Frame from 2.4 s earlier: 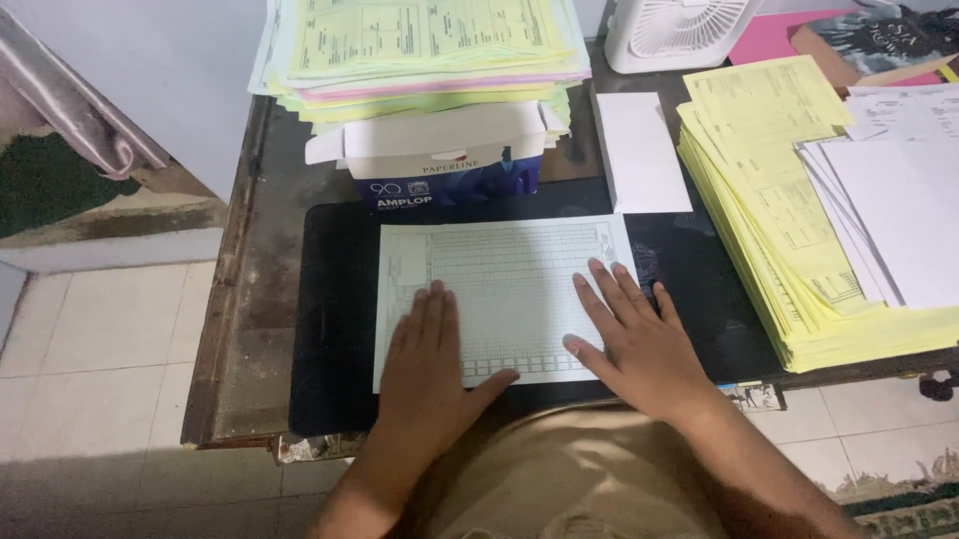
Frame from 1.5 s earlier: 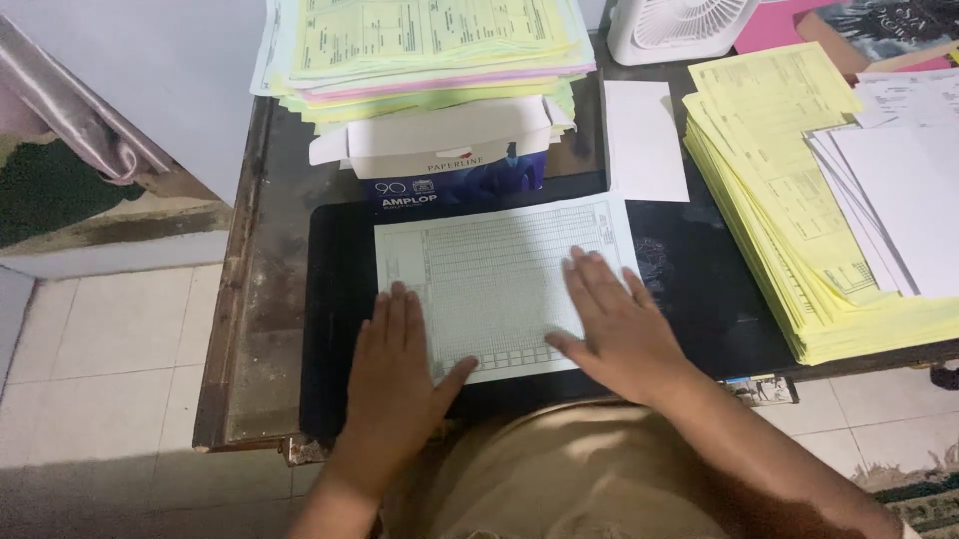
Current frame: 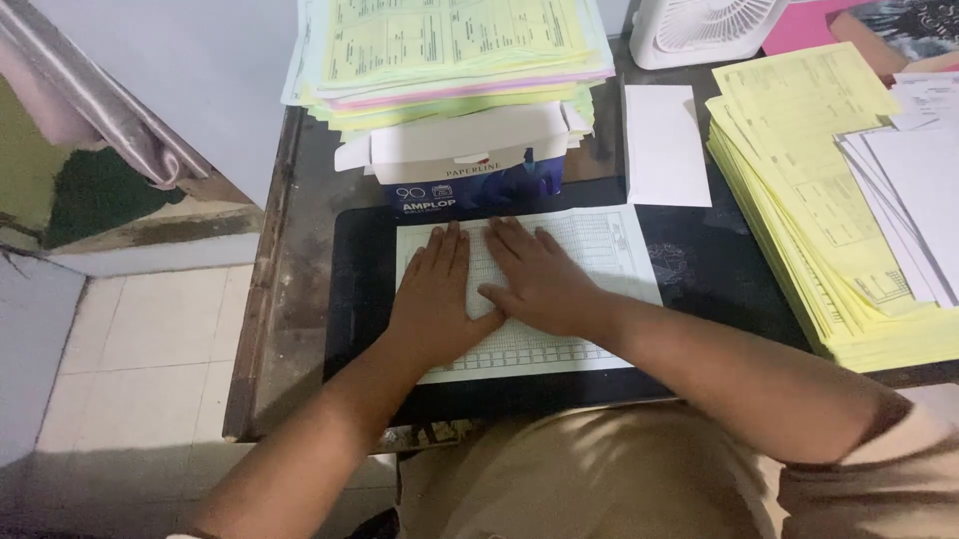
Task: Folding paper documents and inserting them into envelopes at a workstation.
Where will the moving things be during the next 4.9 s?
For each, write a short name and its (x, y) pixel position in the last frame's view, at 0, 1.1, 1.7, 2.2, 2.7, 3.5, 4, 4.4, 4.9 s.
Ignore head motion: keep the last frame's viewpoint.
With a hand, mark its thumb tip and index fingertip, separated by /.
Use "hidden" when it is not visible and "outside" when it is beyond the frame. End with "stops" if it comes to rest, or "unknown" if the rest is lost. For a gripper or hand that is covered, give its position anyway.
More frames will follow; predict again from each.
left hand: (509, 308)/(466, 239) (466, 307)/(396, 250) (537, 334)/(493, 244) (504, 346)/(457, 249) (509, 336)/(440, 231) (520, 276)/(490, 214) (528, 312)/(485, 245) (489, 325)/(438, 250) (471, 301)/(471, 247)
right hand: (481, 288)/(482, 235) (595, 269)/(611, 220) (529, 305)/(540, 243) (552, 312)/(569, 239) (565, 286)/(572, 218) (548, 262)/(540, 205) (524, 293)/(526, 241) (565, 299)/(583, 235) (592, 270)/(590, 238)

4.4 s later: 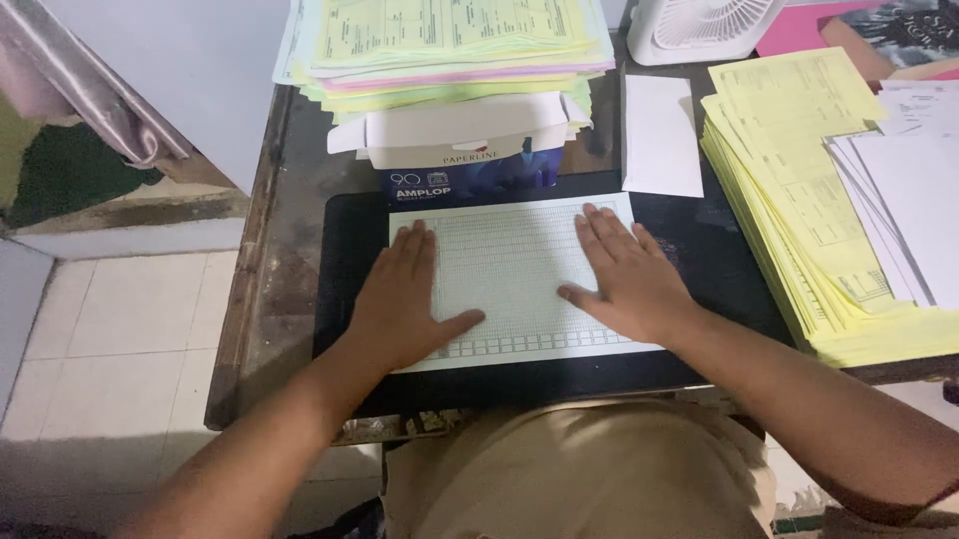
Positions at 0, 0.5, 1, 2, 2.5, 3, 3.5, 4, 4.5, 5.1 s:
pale green printed form: (520, 280) (523, 278) (515, 276) (521, 279) (524, 276) (531, 266) (530, 266) (531, 277) (527, 323) (525, 310)
left hand: (483, 314)/(432, 237) (466, 289)/(467, 235) (517, 329)/(489, 251) (500, 296)/(440, 225) (496, 288)/(453, 224) (450, 271)/(379, 224) (494, 322)/(474, 247) (481, 351)/(445, 268) (452, 417)/(445, 350) (389, 378)/(403, 362)
right hand: (559, 290)/(578, 227) (588, 261)/(586, 229) (530, 311)/(536, 250) (567, 255)/(578, 214) (552, 268)/(575, 209) (599, 250)/(639, 207) (570, 298)/(577, 232) (597, 315)/(612, 252) (631, 408)/(614, 323) (700, 333)/(671, 319)

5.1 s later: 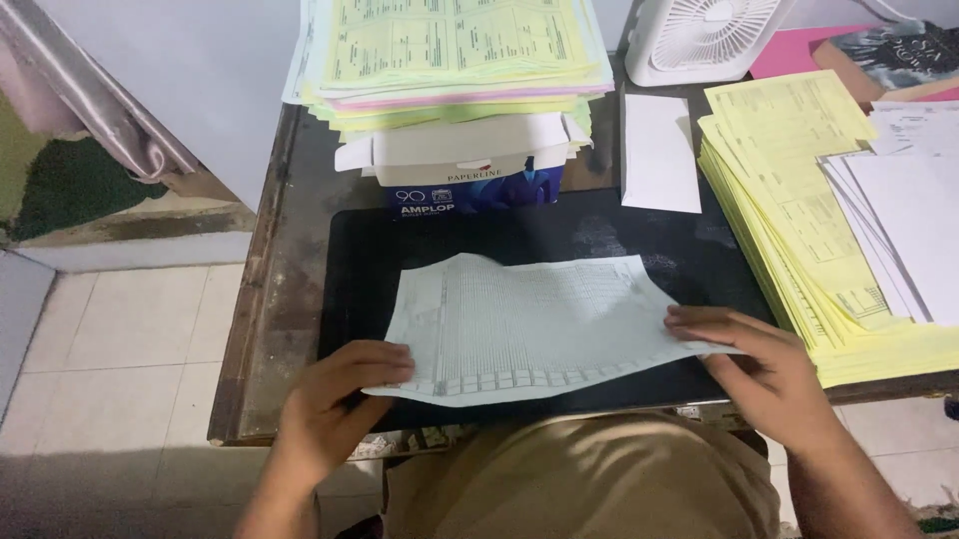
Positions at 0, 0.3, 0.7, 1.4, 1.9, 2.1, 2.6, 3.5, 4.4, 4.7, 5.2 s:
pale green printed form: (532, 326) (538, 301) (501, 38) (447, 8) (450, 9) (447, 18) stops
white envelope: (659, 153) (659, 153) (659, 153) (659, 153) (659, 153) (659, 153) (667, 122) (534, 202) (693, 46) (724, 17) (605, 51)
left hand: (394, 394)/(409, 378) (385, 388)/(387, 375) (339, 145)/(345, 131) (319, 63)/(339, 70) (419, 109)/(387, 72) (433, 113)/(393, 61) (524, 261)/(529, 246) (471, 211)/(487, 195) (456, 198)/(433, 147) (457, 205)/(434, 153) (456, 207)/(432, 140)
right hand: (703, 349)/(675, 335) (722, 331)/(704, 316) (717, 81)/(680, 62) (587, 35)/(571, 28) (601, 102)/(566, 67) (598, 107)/(573, 54) (636, 181)/(646, 135) (582, 182)/(570, 148) (675, 138)/(673, 122) (688, 112)/(700, 90) (604, 32)/(610, 20)

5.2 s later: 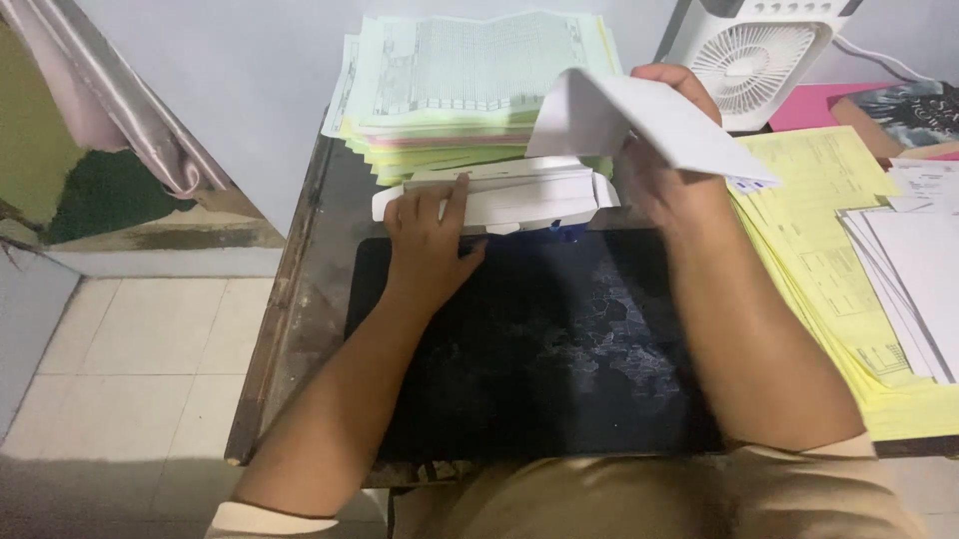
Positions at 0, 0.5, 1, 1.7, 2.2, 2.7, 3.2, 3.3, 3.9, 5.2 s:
white envelope: (644, 123) (582, 89) (571, 184) (508, 148) (485, 168) (483, 181) (509, 189) (511, 189) (515, 187) hidden
left hand: (481, 242)/(464, 179) (478, 243)/(463, 195) (480, 242)/(469, 199) (482, 243)/(460, 195) (479, 244)/(465, 205) (479, 242)/(464, 206) (482, 241)/(459, 181) (483, 245)/(460, 182) (483, 239)/(461, 179) (488, 246)/(474, 178)
right hand: (635, 91)/(641, 81) (609, 113)/(610, 117) (591, 141)/(593, 103) (584, 130)/(574, 115) (564, 157)/(533, 136) (550, 166)/(525, 160) (580, 166)/(572, 151) (585, 165)/(583, 163) (586, 168)/(573, 161) (592, 215)/(596, 160)

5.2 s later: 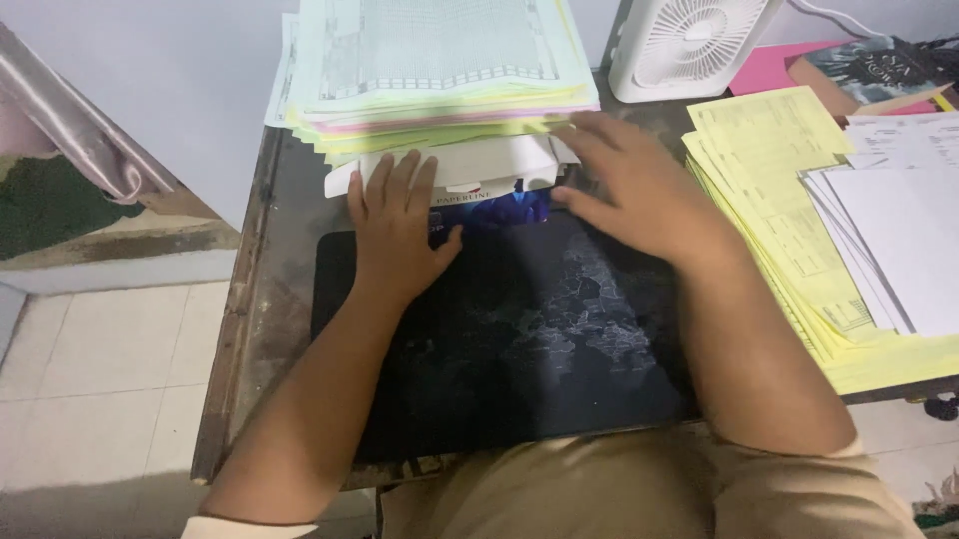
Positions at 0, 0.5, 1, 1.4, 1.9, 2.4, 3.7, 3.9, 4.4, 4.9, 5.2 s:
blue and white envelope box: (462, 186) (452, 189) (437, 194) (415, 195) stops
white envelope: hidden (909, 244) (909, 244) (909, 244) (919, 235) (878, 125) (519, 210) (545, 197) (666, 152) (621, 191) (646, 173)
left hand: (454, 232)/(433, 161) (443, 207)/(429, 157) (442, 207)/(428, 151) (475, 248)/(471, 240) (490, 269)/(489, 266) (506, 265)/(519, 240) (490, 236)/(473, 216) (488, 229)/(473, 216) (458, 214)/(467, 206) (465, 220)/(466, 207) (478, 219)/(471, 213)
right hand: (556, 193)/(557, 134) (615, 252)/(608, 198) (543, 261)/(548, 230) (632, 250)/(627, 218) (859, 258)/(900, 226) (914, 175)/(892, 184) (553, 228)/(541, 224) (569, 213)/(556, 207) (702, 158)/(728, 128) (630, 197)/(640, 167) (625, 216)/(622, 194)

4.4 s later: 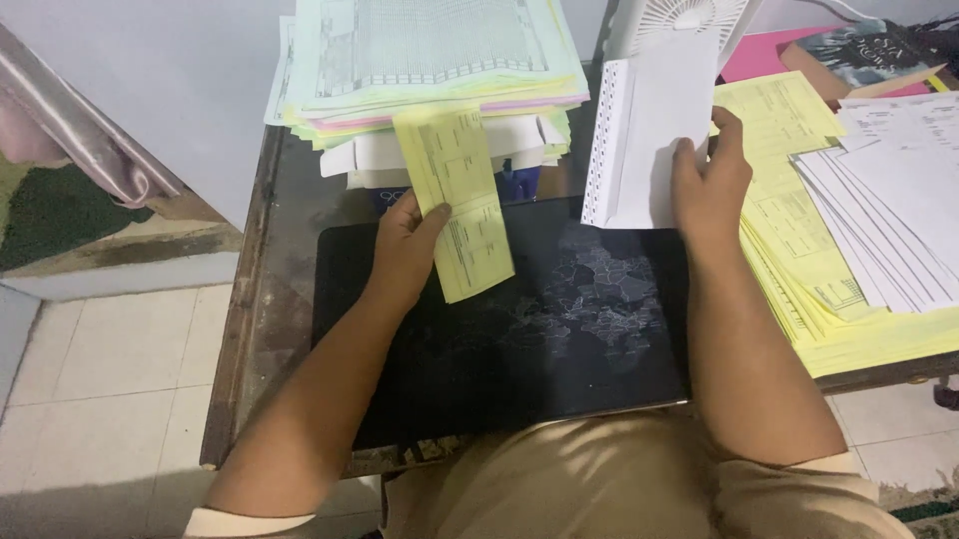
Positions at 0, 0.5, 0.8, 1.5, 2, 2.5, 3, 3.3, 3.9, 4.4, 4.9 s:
white envelope: (652, 138) (610, 178) (635, 160) stops
yellow printed form: (454, 202) (467, 205) (467, 203) (469, 228) (477, 218) (495, 218) (506, 179) (527, 203) (520, 319) stops
left hand: (448, 204)/(458, 197) (456, 210)/(457, 198) (468, 208)/(462, 203) (499, 235)/(484, 228) (501, 234)/(482, 230) (485, 222)/(471, 229) (442, 204)/(429, 182) (429, 209)/(421, 201) (380, 339)/(420, 315) (543, 368)/(536, 313) (504, 373)/(460, 310)
right hand: (689, 144)/(714, 113) (621, 185)/(630, 155) (618, 205)/(615, 183) (491, 292)/(492, 209) (515, 258)/(498, 201) (548, 232)/(522, 226) (578, 196)/(580, 174) (625, 189)/(636, 169) (697, 289)/(605, 248) (544, 360)/(531, 307) (563, 345)/(579, 290)

